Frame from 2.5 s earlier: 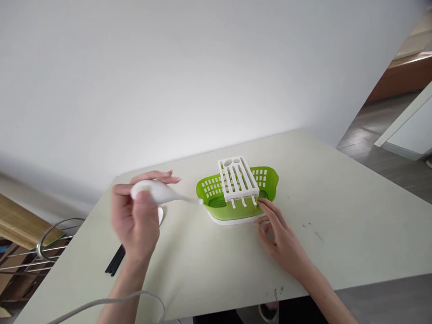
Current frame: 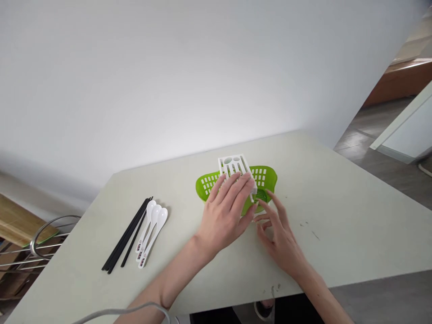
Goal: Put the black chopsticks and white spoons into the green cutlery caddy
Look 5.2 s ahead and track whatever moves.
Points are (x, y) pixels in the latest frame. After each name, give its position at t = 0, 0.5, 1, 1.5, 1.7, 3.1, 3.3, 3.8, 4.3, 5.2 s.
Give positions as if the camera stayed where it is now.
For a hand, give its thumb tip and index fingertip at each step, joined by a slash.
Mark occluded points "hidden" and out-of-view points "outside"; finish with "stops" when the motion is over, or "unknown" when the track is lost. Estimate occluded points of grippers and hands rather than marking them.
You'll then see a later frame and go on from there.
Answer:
green cutlery caddy: (238, 189) (191, 175) (158, 172) (152, 172) stops
left hand: (253, 205)/(260, 180) (185, 175)/(183, 165) (149, 171)/(144, 160) (203, 199)/(205, 186) (223, 202)/(218, 206) (220, 204)/(207, 207) (220, 204)/(208, 207) (221, 204)/(209, 208) (215, 199)/(208, 205) (185, 192)/(179, 180)
right hand: (262, 224)/(259, 201) (267, 217)/(269, 199) (260, 222)/(257, 210) (259, 222)/(253, 215) (258, 223)/(253, 218) (255, 224)/(251, 225) stops

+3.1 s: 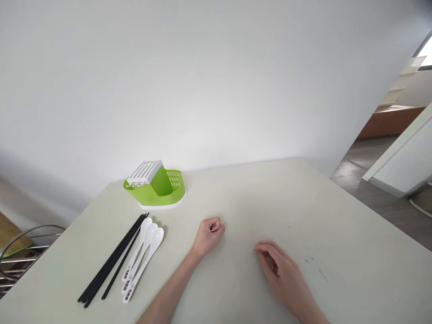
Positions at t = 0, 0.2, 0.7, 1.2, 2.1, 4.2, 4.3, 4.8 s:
green cutlery caddy: (156, 187) (156, 187) (156, 187) (156, 187) (156, 187) (238, 200) (240, 200) (247, 208)
left hand: (223, 228)/(210, 230) (224, 228)/(211, 230) (224, 227)/(211, 230) (218, 221)/(211, 228) (187, 210)/(183, 196) (197, 203)/(211, 197) (198, 203)/(211, 197) (202, 204)/(216, 204)
right hand: (261, 254)/(256, 255) (260, 254)/(256, 256) (260, 254)/(256, 256) (260, 254)/(256, 256) (260, 254)/(256, 256) (264, 251)/(256, 241) (262, 248)/(255, 239) (263, 251)/(256, 243)

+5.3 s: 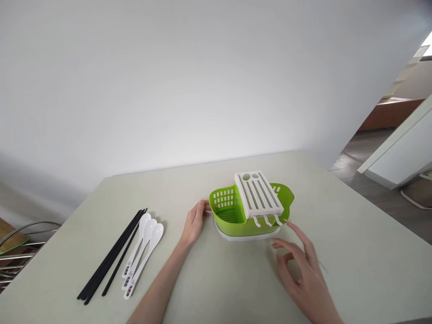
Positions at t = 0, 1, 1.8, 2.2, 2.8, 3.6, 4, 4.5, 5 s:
white spoon: (146, 257) (146, 257) (146, 257) (146, 257) (146, 257) (146, 257) (146, 257) (159, 239) (173, 237)
two white spoons: (139, 248) (139, 248) (139, 248) (139, 248) (139, 248) (139, 248) (139, 248) (158, 224) (170, 226)
bunch of black chopsticks: (112, 256) (112, 256) (126, 246) (128, 257) stops
left hand: (204, 199)/(216, 203) (157, 227)/(155, 218) (115, 254)/(113, 250) (128, 248)/(126, 251) (129, 247)/(127, 250) (132, 245)/(127, 249) (146, 250)/(143, 227) (158, 250)/(159, 224) (171, 248)/(173, 223)
right hand: (282, 256)/(274, 243) (282, 261)/(278, 261) (283, 261)/(279, 261) (283, 260)/(279, 260) (283, 260)/(279, 260) (283, 260)/(279, 260) (283, 260)/(278, 260) (279, 262)/(273, 259) (260, 245)/(256, 239)

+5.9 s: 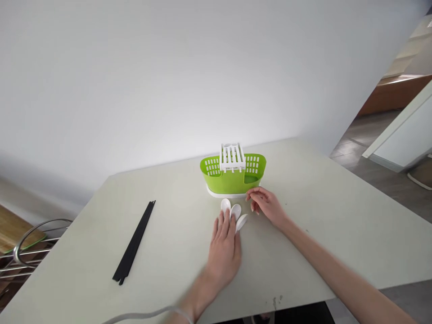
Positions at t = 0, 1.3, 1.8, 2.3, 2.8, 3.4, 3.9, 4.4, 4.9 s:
white spoon: (240, 226) (273, 226) (271, 226) (271, 244) stops
two white spoons: (230, 212) (257, 210) (257, 209) (260, 229) stops
bunch of black chopsticks: (134, 243) (134, 243) (134, 243) (134, 243) (148, 234) (213, 248) stops
left hand: (235, 234)/(238, 212) (265, 241)/(267, 210) (268, 236)/(263, 205) (185, 208)/(180, 194) (157, 228)/(153, 210) (220, 230)/(212, 209) (210, 216)/(204, 202) (192, 196)/(192, 195) (194, 196)/(195, 196)
right hand: (249, 193)/(249, 196) (267, 191)/(256, 190) (273, 188)/(262, 187) (274, 189)/(264, 188) (272, 189)/(264, 190) (270, 189)/(265, 190) (272, 189)/(267, 189) (273, 193)/(271, 193) (273, 195)/(270, 196)

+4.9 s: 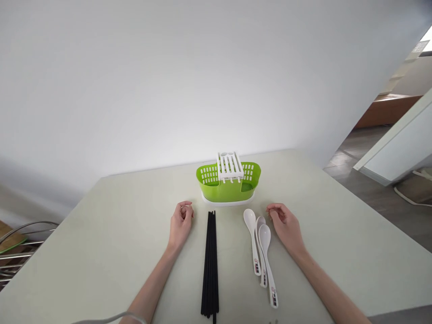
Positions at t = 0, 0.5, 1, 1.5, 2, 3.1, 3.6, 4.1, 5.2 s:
pair of black chopsticks: hidden hidden hidden hidden hidden (217, 261) (222, 263) (225, 262) (229, 260)
left hand: (191, 207)/(192, 206) (192, 208)/(193, 207) (193, 209)/(194, 208) (195, 211)/(196, 210) (196, 214)/(198, 211) (201, 217)/(204, 215) stops
right hand: (271, 209)/(268, 210) (272, 210)/(268, 210) (274, 210)/(270, 210) (274, 210)/(271, 209) (239, 234)/(236, 235) (221, 266)/(218, 254) (221, 254)/(225, 250) (227, 250)/(226, 255) (229, 249)/(229, 254)

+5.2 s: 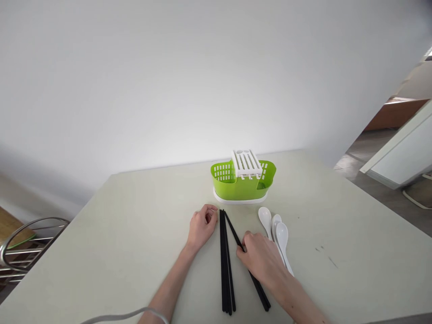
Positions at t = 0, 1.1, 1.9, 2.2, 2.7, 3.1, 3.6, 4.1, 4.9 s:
pair of black chopsticks: (245, 257) (234, 251) (223, 209) (235, 127) (214, 156) (210, 161) (213, 163) stops
left hand: (214, 214)/(217, 212) (222, 209)/(225, 222) (202, 203)/(217, 210) (206, 202)/(215, 210) (206, 203)/(215, 211) (208, 203)/(215, 210) (213, 206)/(217, 211) (213, 207)/(217, 211) (221, 207)/(221, 214)
right hand: (245, 245)/(245, 251) (233, 243)/(233, 245) (217, 204)/(229, 216) (225, 129)/(234, 144) (211, 154)/(219, 158) (210, 164)/(217, 167) (212, 166)/(217, 168) (215, 159)/(215, 158) (232, 260)/(232, 262)

